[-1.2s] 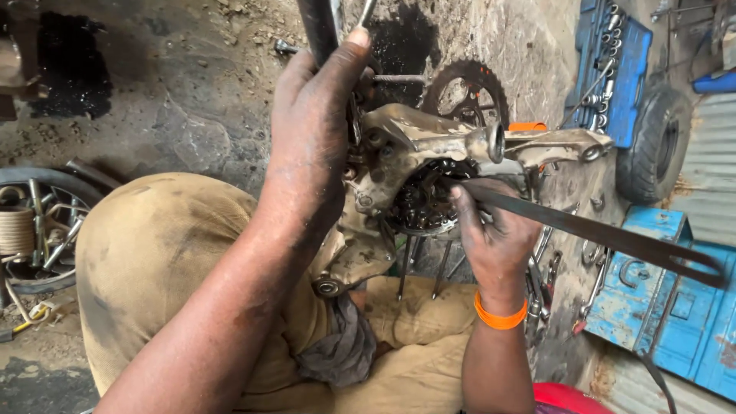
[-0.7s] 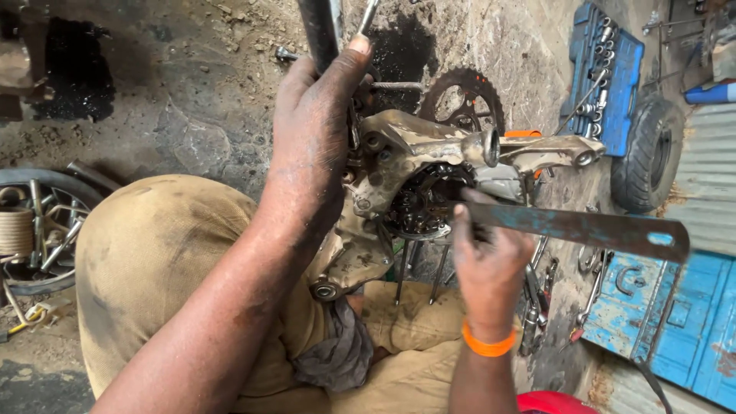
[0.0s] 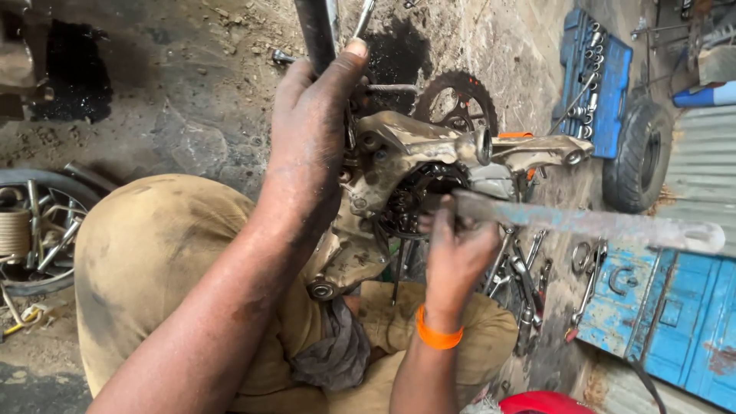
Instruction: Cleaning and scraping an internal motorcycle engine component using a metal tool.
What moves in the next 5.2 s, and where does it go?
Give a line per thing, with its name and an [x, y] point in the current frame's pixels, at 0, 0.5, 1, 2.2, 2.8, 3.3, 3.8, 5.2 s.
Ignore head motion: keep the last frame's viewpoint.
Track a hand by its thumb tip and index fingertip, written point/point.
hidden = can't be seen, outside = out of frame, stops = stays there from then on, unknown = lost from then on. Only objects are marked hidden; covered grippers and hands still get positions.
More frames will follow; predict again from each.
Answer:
long flat metal scraper bar: [578, 222] [575, 248] [513, 275] [444, 298] [412, 247] [410, 231] [415, 236] [410, 278]
engine crankcase half with attached stand: [403, 187] [413, 183] [418, 191] [437, 187] [420, 172] [428, 174] [443, 190] [428, 203]
left hand: [353, 53]/[356, 68] [326, 57]/[335, 74] [329, 67]/[325, 78] [420, 111]/[407, 103] [383, 63]/[376, 78] [396, 84]/[382, 91] [417, 105]/[402, 106] [404, 125]/[390, 126]
right hand: [449, 196]/[452, 188] [457, 196]/[462, 188] [453, 204]/[460, 198] [411, 220]/[417, 214] [393, 191]/[401, 182] [392, 195]/[398, 186] [401, 202]/[408, 195] [386, 224]/[393, 216]

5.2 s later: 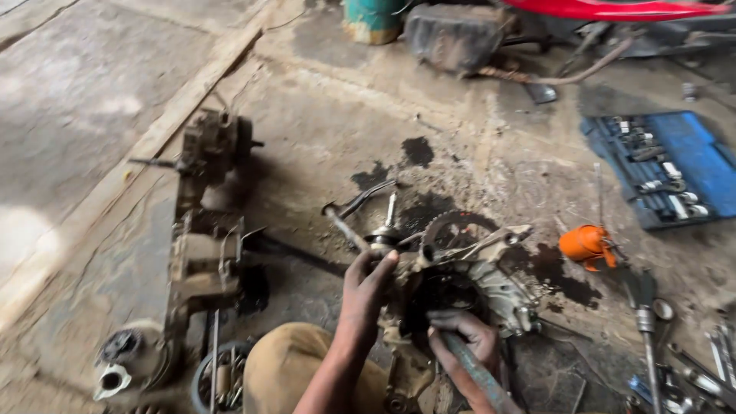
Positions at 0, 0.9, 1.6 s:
long flat metal scraper bar: [477, 371] [489, 378] [500, 391]

